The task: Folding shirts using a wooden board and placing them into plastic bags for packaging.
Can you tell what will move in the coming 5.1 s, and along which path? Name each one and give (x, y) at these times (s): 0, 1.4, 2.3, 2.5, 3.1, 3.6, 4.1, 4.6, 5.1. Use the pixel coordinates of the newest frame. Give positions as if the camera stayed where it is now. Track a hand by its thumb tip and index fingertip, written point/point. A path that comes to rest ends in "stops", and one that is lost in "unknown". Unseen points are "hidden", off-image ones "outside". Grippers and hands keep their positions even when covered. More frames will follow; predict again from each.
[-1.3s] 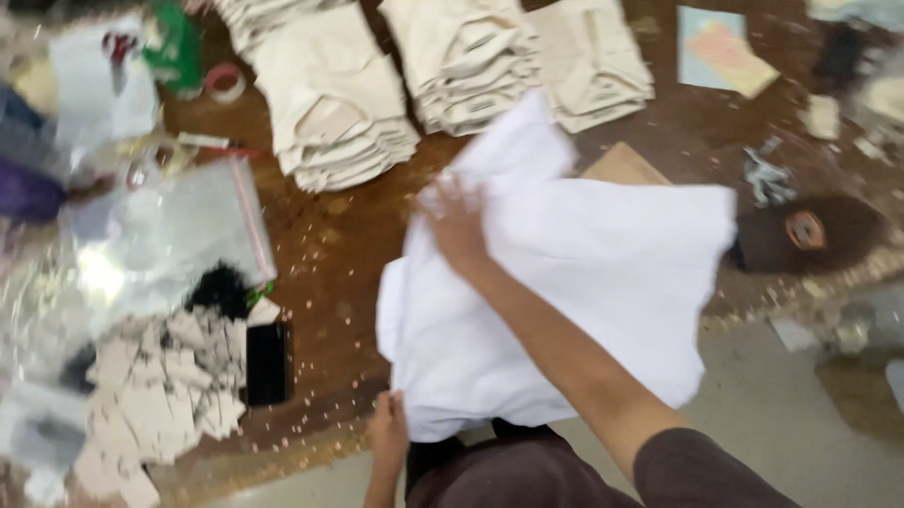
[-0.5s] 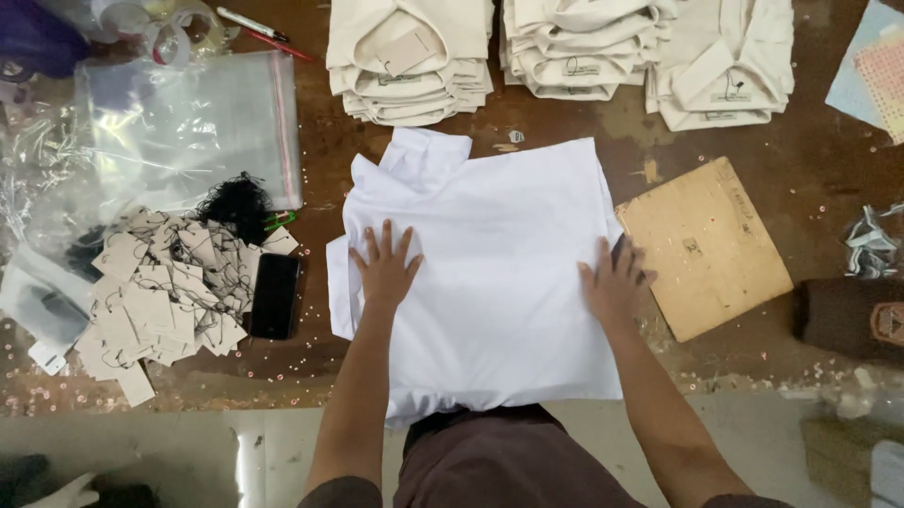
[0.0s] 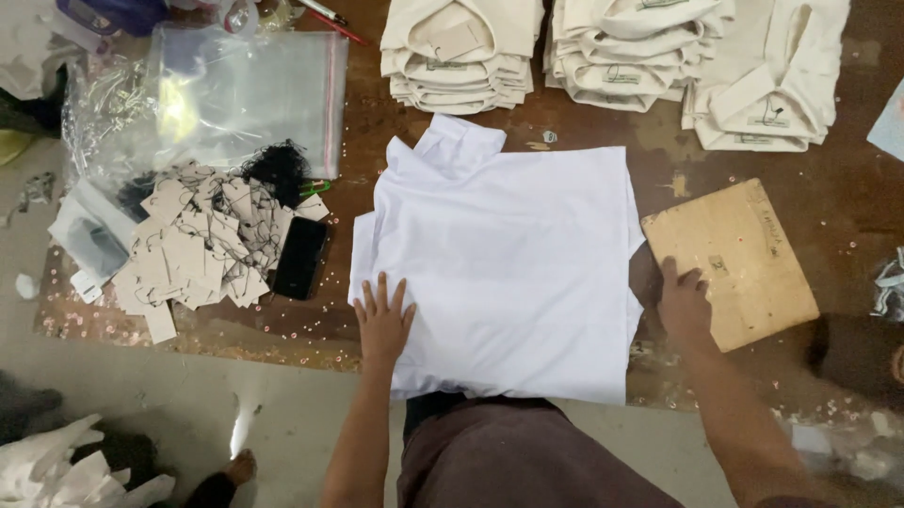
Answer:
white collared shirt: (501, 268) (505, 274) (515, 273) (513, 271) (508, 247) (508, 246) (510, 242) (513, 228) (509, 218)
wooden folding board: (732, 264) (416, 264) (392, 235) stops
left hand: (413, 305)/(403, 280) (346, 282)/(339, 271) (403, 391)/(404, 373) (395, 393)/(397, 391) (382, 294)/(388, 279) (430, 320)/(428, 300) (437, 309)/(434, 286) (427, 236)/(422, 218) (414, 166)/(404, 162)
right hand: (669, 300)/(673, 261) (491, 338)/(501, 313) (593, 384)/(576, 388) (594, 388)/(574, 400) (566, 324)/(580, 311) (576, 321)/(595, 302) (573, 302)/(580, 284) (586, 247)/(589, 235) (584, 175)/(586, 170)

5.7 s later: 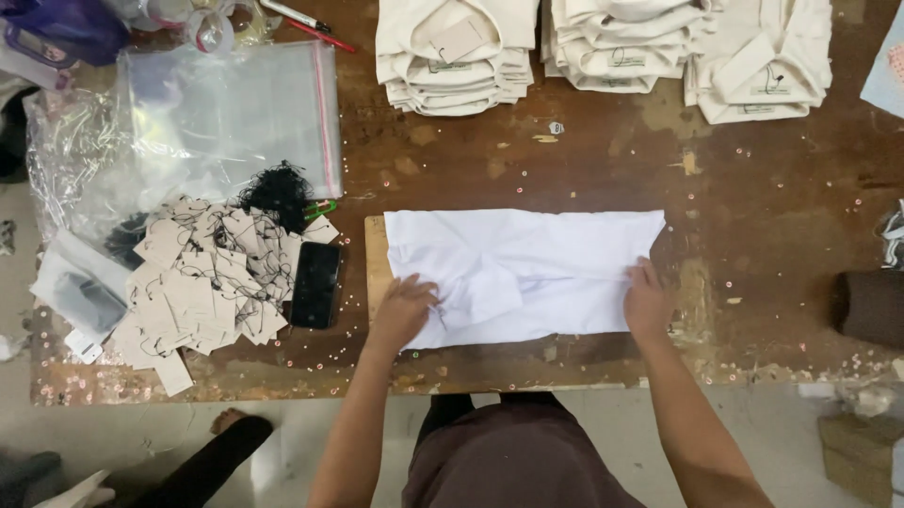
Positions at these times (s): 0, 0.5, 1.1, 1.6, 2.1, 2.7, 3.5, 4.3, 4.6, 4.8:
white collared shirt: (523, 275) (526, 270) (490, 269) (428, 280) (450, 270) (471, 262) (456, 242) (463, 235) stops
wooden folding board: (376, 268) (376, 268) (376, 268) (376, 268) (519, 296) (482, 348) (474, 333) (564, 309) (586, 311) (658, 286)
left hand: (429, 305)/(435, 300) (520, 312)/(511, 279) (561, 320)/(561, 301) (393, 333)/(386, 338) (420, 365)/(415, 374) (451, 332)/(436, 327) (424, 307)/(420, 306) (444, 297)/(442, 308) stops
right hand: (633, 281)/(633, 270) (643, 223)/(644, 197) (553, 201)/(544, 190) (417, 225)/(407, 195) (496, 209)/(485, 190) (537, 248)/(540, 235) (516, 301)/(522, 296) (618, 319)/(621, 321) (593, 350)/(581, 319) (660, 330)/(652, 298)

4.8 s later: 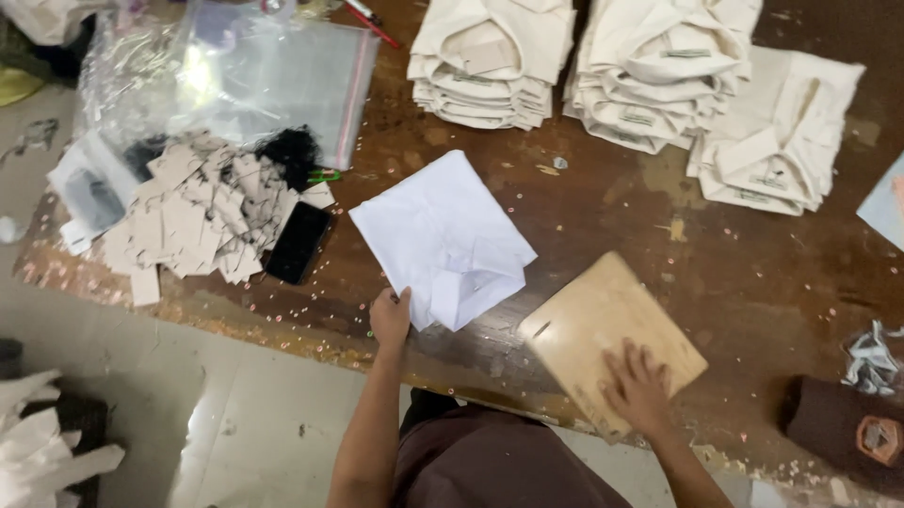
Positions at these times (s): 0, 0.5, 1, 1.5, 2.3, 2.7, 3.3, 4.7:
white collared shirt: (444, 237) (430, 249) (415, 212) (405, 206) (497, 299) (533, 335) (529, 344) (483, 282)
wooden folding board: (613, 343) (625, 319) stops
clear plastic bag: hidden hidden hidden (266, 60) (413, 223) (419, 271) (429, 265) (462, 269)
left hand: (408, 291)/(400, 297) (391, 297)/(386, 304) (415, 257)/(419, 247) (326, 121)/(315, 115) (416, 296)/(416, 288) (449, 348)/(445, 339) (457, 301)/(482, 279) (493, 345)/(502, 330)
right hand: (596, 380)/(598, 348) (478, 245)/(491, 232) (409, 234)/(426, 234) (398, 205)/(410, 215) (491, 308)/(498, 320) (522, 354)/(534, 360) (528, 382)/(531, 365) (492, 328)/(495, 312)

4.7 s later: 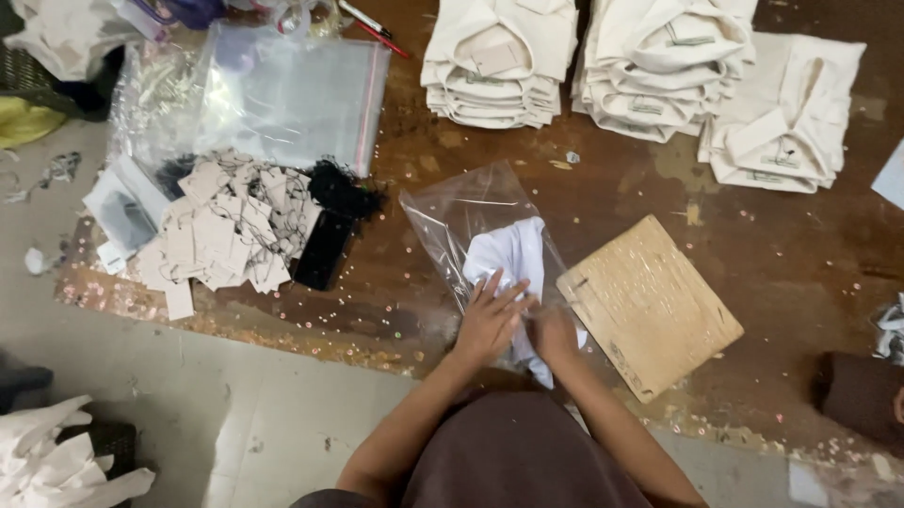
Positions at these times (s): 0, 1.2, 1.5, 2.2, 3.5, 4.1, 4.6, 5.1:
white collared shirt: (513, 275) (467, 280) (459, 269) (455, 254) (468, 204) (471, 231) stops
clear plastic bag: (494, 261) (462, 273) (456, 265) (445, 247) (472, 215) (476, 242) stops
left hand: (531, 332)/(539, 318) (442, 312)/(400, 300) (459, 324)/(415, 291) (496, 327)/(503, 292) (423, 295)/(402, 258) (417, 335)/(423, 314) (430, 313)/(438, 320) (426, 316)/(435, 323)
right hand: (526, 319)/(526, 303) (470, 325)/(471, 288) (468, 313)/(462, 285) (440, 228)/(463, 198) (501, 318)/(513, 291) (427, 336)/(428, 335) (431, 343)/(435, 339) (439, 347)/(439, 340)

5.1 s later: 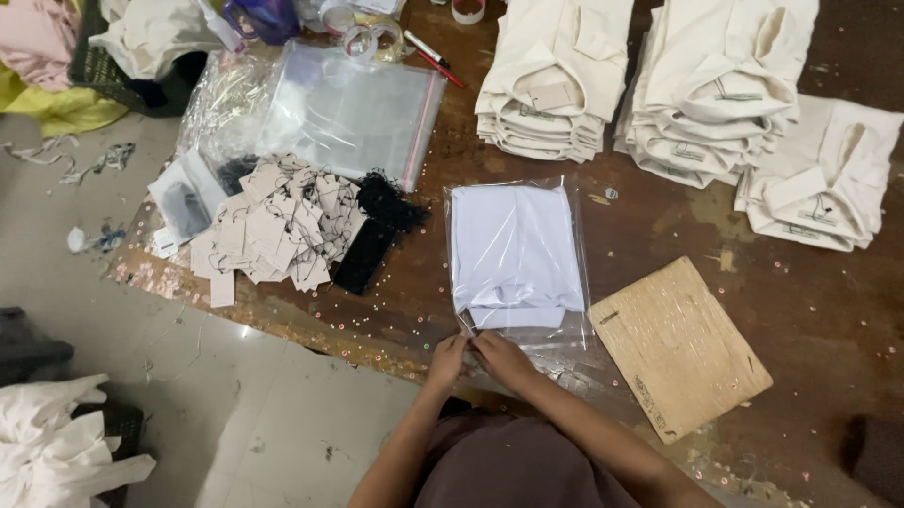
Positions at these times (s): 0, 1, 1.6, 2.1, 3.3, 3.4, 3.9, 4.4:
bundle of black strings: (388, 202) (388, 202) (388, 202) (388, 202) (379, 207) (371, 232) (264, 282) (194, 271)
left hand: (465, 331)/(472, 340) (430, 341)/(443, 316) (454, 320)/(448, 313) (487, 389)/(493, 370) (381, 225)/(383, 192) (372, 244)/(376, 213) (265, 288)/(246, 268) (197, 275)/(171, 260)
right hand: (475, 364)/(475, 356) (675, 348)/(695, 331) (571, 327)/(574, 330) (545, 243)/(552, 245) (390, 252)/(394, 239) (373, 257)/(375, 238) (290, 292)/(286, 271) (267, 308)/(259, 292)

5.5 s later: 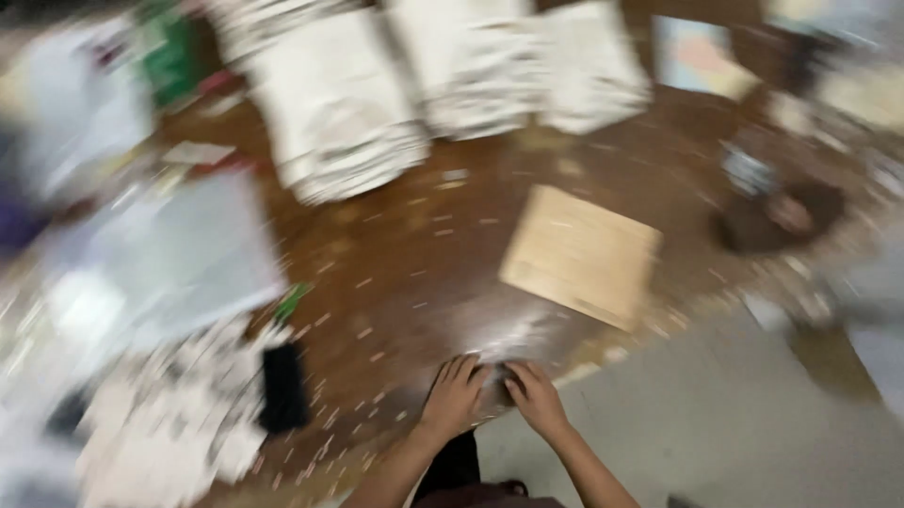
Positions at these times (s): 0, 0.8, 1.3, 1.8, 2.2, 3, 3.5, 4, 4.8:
wooden folding board: (581, 255) (581, 255) (581, 255) (581, 255) (581, 255) (581, 255) (581, 255) (611, 257) (626, 126)
white collared shirt: hidden outside outside outside outside (559, 280) (483, 283) (495, 256) (483, 274)
left hand: (478, 390)/(488, 365) outside outside outside outside/(704, 502) (454, 404)/(461, 421) (430, 326)/(412, 305) (518, 296)/(514, 278) (457, 355)/(448, 337)
right hand: (506, 382)/(502, 364) outside outside outside outside (489, 243)/(477, 216) (532, 276)/(536, 253) (601, 220)/(612, 212) (677, 109)/(687, 117)

